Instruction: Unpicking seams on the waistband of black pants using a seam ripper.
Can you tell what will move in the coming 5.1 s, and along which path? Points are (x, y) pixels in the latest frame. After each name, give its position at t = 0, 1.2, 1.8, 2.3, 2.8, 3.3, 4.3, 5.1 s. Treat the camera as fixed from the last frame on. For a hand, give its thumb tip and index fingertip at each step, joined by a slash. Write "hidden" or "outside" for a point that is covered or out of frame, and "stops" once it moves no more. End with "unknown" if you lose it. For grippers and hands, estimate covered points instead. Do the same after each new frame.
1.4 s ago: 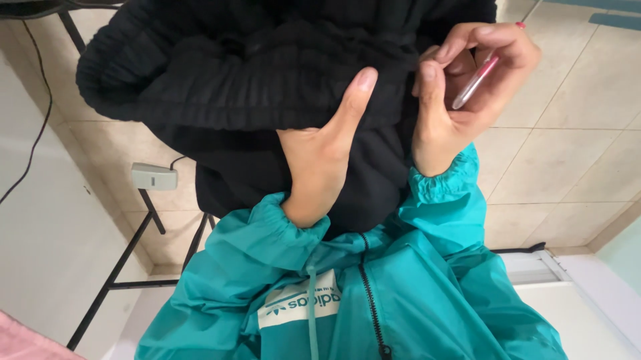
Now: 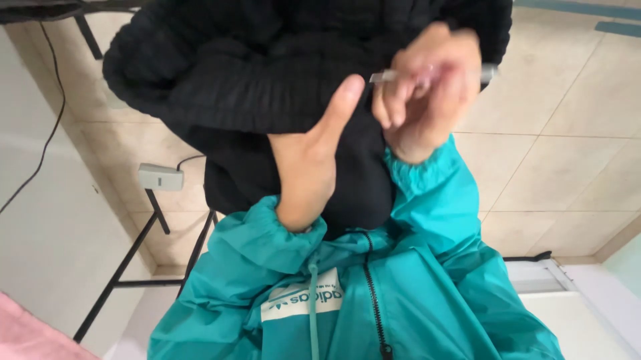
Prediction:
black pants: (301, 90) (310, 80) (340, 100) (406, 86) (395, 113) (370, 124) (413, 155) (392, 141)
red and clear seam ripper: (429, 75) (485, 36) (495, 146) (544, 158) (585, 168) (579, 147) (566, 98) (513, 61)
left hand: (358, 91)/(351, 90) (287, 94)/(280, 53) (282, 120)/(264, 72) (157, 124)/(233, 137) outside (285, 235)/(284, 226) (458, 112)/(437, 93) (420, 82)/(370, 71)
right hand: (467, 77)/(429, 69) (524, 43)/(493, 32) (435, 125)/(437, 128) (610, 119)/(636, 129) (519, 130)/(541, 155) (581, 120)/(595, 125) (614, 103)/(557, 89) (561, 67)/(519, 64)

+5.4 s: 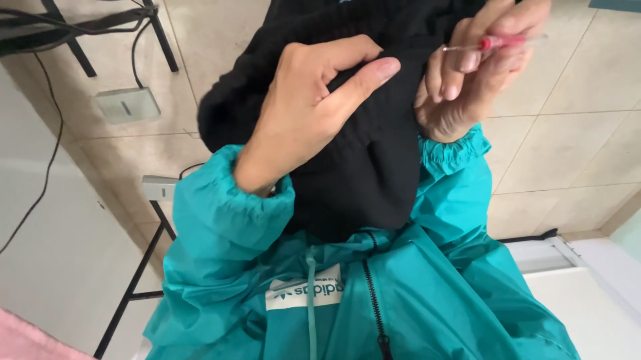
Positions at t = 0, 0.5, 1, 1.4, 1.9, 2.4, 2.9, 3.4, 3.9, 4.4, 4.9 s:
red and clear seam ripper: (493, 43) (487, 58) (425, 127) (421, 131) (420, 131) (420, 131) (423, 128) (422, 129) stops
left hand: (391, 66)/(369, 70) (391, 85)/(373, 77) (381, 69)/(369, 86) (385, 72)/(377, 95) (387, 75)/(376, 96) (385, 71)/(377, 96) (383, 72)/(374, 94) (384, 75)/(372, 95) (381, 74)/(372, 95) (381, 76)/(370, 96) (377, 77)/(367, 97)
right hand: (522, 49)/(501, 37) (507, 62)/(493, 54) (423, 131)/(446, 116) (418, 131)/(444, 120) (418, 134)/(444, 122) (418, 135)/(444, 122) (424, 131)/(446, 120) (421, 132)/(444, 122) (423, 131)/(446, 120) (419, 134)/(442, 121) (420, 133)/(441, 123)

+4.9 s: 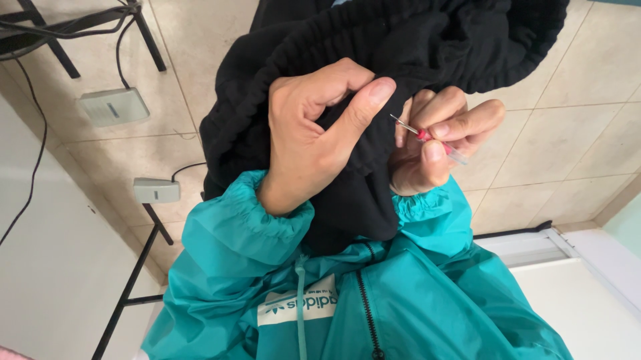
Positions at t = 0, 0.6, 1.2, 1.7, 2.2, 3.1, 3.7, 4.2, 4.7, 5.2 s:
black pants: (371, 140) (370, 116) (396, 123) (402, 126) (420, 121) (419, 114) (419, 130) (413, 126) (407, 139) (403, 69)
red and clear seam ripper: (427, 137) (486, 95) (580, 30) (583, 48) (560, 74) (596, 65) (599, 64) (620, 89) (614, 102) (573, 102)
left hand: (386, 84)/(374, 105) (381, 139)/(359, 102) (383, 127)/(375, 106) (381, 131)/(375, 112) (456, 158)/(442, 100) (455, 146)/(462, 102) (463, 164)/(474, 111) (448, 165)/(471, 118) (441, 181)/(460, 130) (478, 181)/(494, 115)
right hand: (429, 141)/(450, 129) (566, 126)/(551, 96) (567, 34)/(527, 39) (568, 61)/(531, 61) (539, 42)/(504, 68) (546, 113)/(526, 113) (515, 127)/(522, 93) (544, 120)/(588, 113) (557, 120)/(596, 116) (491, 128)/(540, 119)

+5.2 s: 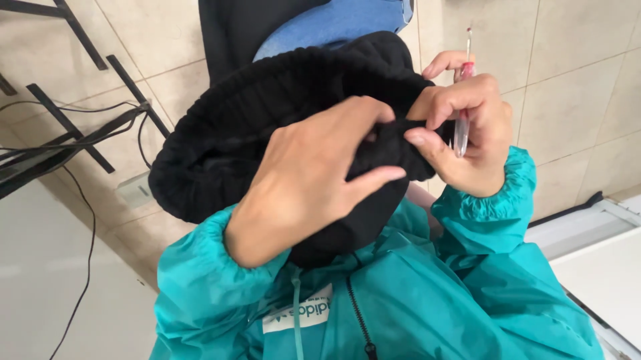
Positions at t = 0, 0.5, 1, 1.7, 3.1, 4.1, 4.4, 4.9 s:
black pants: (306, 105) (310, 134) (302, 132) (301, 138) (316, 132) stops
red and clear seam ripper: (465, 85) (488, 77) (456, 148) (460, 196) (481, 119) (466, 124) stops
left hand: (396, 177)/(387, 119) (350, 164)/(358, 139) (385, 148)/(373, 123) (371, 139)/(372, 129) (390, 144)/(389, 122) (394, 148)/(390, 125) stops
right hand: (409, 126)/(442, 107) (428, 121)/(459, 99) (398, 139)/(401, 144) (406, 171)/(412, 177) (534, 107)/(489, 108) (518, 117)/(484, 107) (521, 120)/(485, 109) (513, 124)/(483, 111)

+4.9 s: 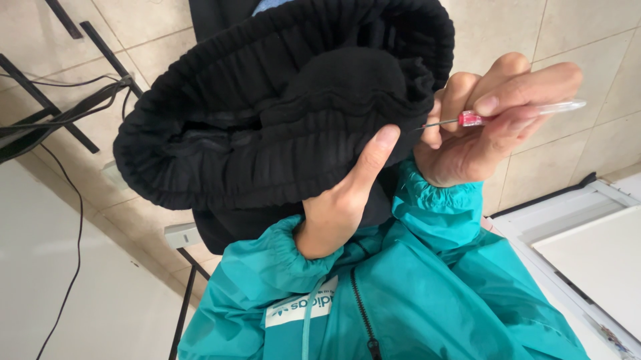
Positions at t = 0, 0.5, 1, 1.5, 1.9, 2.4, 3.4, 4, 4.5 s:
black pants: (295, 125) (294, 126) (292, 126) (288, 128) (313, 129) (305, 154) (263, 144) (257, 137) (245, 144)
red and clear seam ripper: (476, 118) (473, 119) (467, 116) (516, 117) (472, 125) (488, 186) (426, 114) (347, 178) (439, 45)
left hand: (393, 144)/(392, 119) (390, 144)/(385, 119) (390, 142)/(388, 122) (357, 135)/(353, 107) (290, 143)/(277, 101) (277, 163)/(257, 116) (210, 171)/(210, 118) (211, 144)/(218, 121) (246, 162)/(220, 122)
right hand: (537, 119)/(498, 98) (535, 118)/(499, 99) (530, 101)/(482, 98) (547, 157)/(525, 117) (452, 105)/(439, 126) (470, 161)/(441, 169) (394, 102)/(424, 120) (334, 175)/(344, 189) (324, 148)/(378, 88)

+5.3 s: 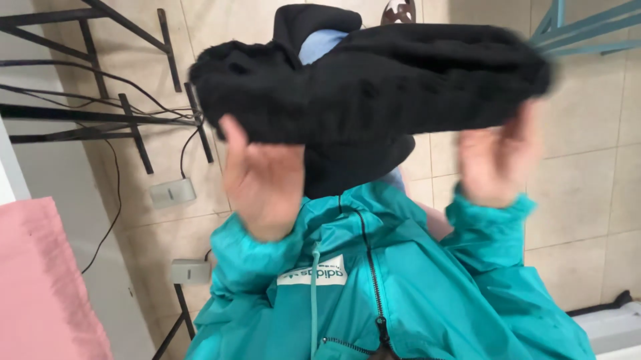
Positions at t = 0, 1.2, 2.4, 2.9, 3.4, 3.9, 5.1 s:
black pants: (356, 100) (375, 76) (342, 70) (339, 64) (365, 52) (367, 48) (347, 53)
red and clear seam ripper: hidden (431, 26) (454, 42) (438, 37) (437, 36) (438, 31) (436, 30)
left hand: (224, 126)/(246, 86) (369, 81)/(343, 53) (387, 46)/(379, 31) (359, 33)/(362, 53) (355, 37)/(353, 33) (358, 32)/(357, 43) (378, 38)/(376, 43)
right hand: (535, 100)/(522, 71) (458, 8)/(430, 27) (470, 28)/(461, 31) (451, 15)/(445, 31) (449, 10)/(444, 28) (452, 4)/(445, 25) (450, 5)/(446, 24)

